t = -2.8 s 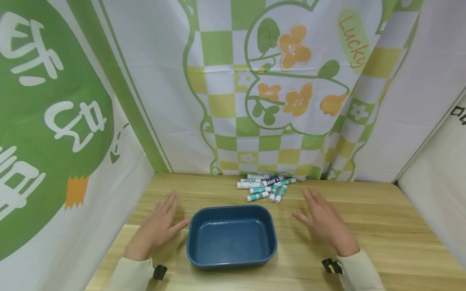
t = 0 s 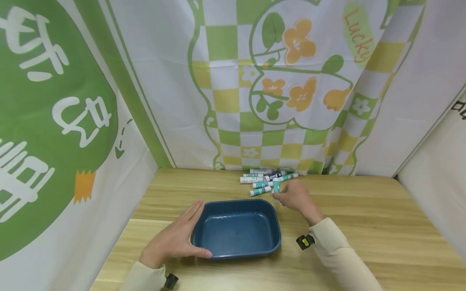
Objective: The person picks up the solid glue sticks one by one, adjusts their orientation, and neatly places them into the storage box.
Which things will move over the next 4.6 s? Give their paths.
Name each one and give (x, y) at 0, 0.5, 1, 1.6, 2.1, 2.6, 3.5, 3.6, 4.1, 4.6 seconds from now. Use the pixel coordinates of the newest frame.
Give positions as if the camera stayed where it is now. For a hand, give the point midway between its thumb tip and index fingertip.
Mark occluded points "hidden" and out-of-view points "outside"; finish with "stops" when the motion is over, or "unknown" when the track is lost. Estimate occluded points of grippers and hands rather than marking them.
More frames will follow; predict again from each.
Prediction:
green and white glue stick: (277, 187) (259, 201) (235, 213) (212, 224) (205, 228) (205, 228) (212, 233) stops
right hand: (271, 199) (257, 211) (233, 223) (208, 235) (199, 233) (200, 230) (223, 223) (229, 220) (252, 209) (270, 197)

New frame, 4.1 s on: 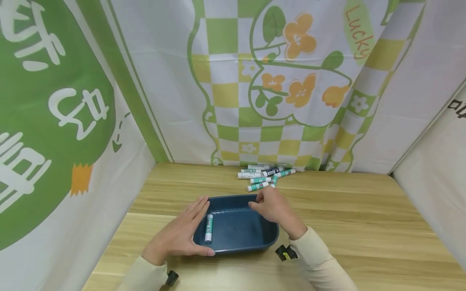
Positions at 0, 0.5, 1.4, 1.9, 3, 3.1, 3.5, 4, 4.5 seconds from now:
green and white glue stick: (274, 181) (274, 181) (275, 181) (276, 182) (275, 176) (272, 176) (255, 187) (233, 207) (222, 219)
right hand: (249, 204) (268, 192) (267, 187) (269, 191) (272, 189) (268, 191) (251, 200) (230, 218) (220, 230)

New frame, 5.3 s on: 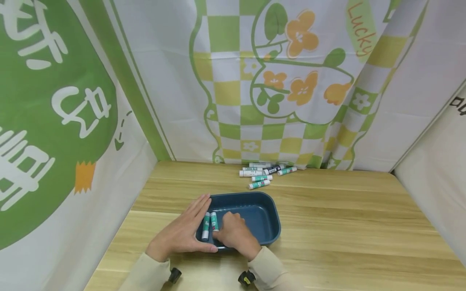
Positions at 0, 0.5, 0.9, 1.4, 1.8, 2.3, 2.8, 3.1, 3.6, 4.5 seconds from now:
right hand: (211, 235) (213, 231) (231, 216) (252, 194) (258, 184) (259, 183) (260, 184) stops

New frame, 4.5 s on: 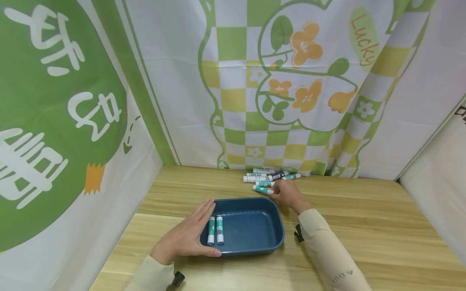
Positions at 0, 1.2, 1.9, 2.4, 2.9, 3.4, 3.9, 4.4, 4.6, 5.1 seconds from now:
green and white glue stick: (264, 190) (262, 189) (247, 209) (235, 221) (226, 225) stops
right hand: (264, 192) (262, 195) (247, 216) (233, 225) (223, 238) (218, 239) (222, 230) (250, 195) (260, 185) (266, 179)

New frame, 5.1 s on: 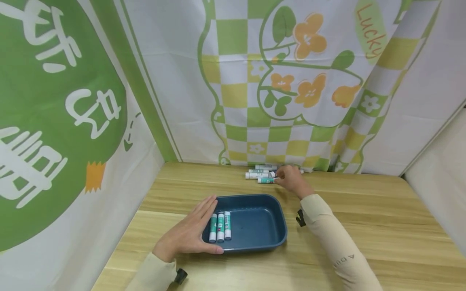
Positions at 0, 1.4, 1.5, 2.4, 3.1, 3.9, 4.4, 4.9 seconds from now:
green and white glue stick: (267, 180) (268, 184) (268, 184) (276, 189) (257, 204) (236, 221) (231, 224) (230, 225)
right hand: (268, 176) (270, 186) (269, 188) (274, 196) (256, 213) (234, 231) (228, 235) (227, 233)

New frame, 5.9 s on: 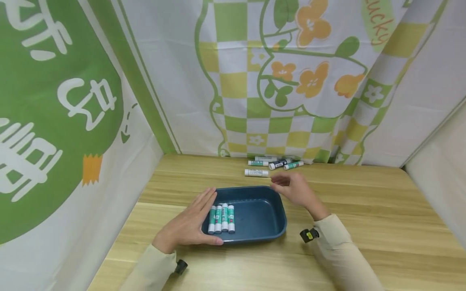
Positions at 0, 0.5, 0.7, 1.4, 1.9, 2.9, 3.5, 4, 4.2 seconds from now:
white glue stick: (256, 173) (256, 173) (256, 173) (256, 169) (256, 169) (257, 164) (252, 183) (248, 201) (245, 207)
right hand: (263, 182) (261, 174) (259, 173) (258, 172) (258, 173) (261, 169) (255, 189) (250, 208) (247, 213)

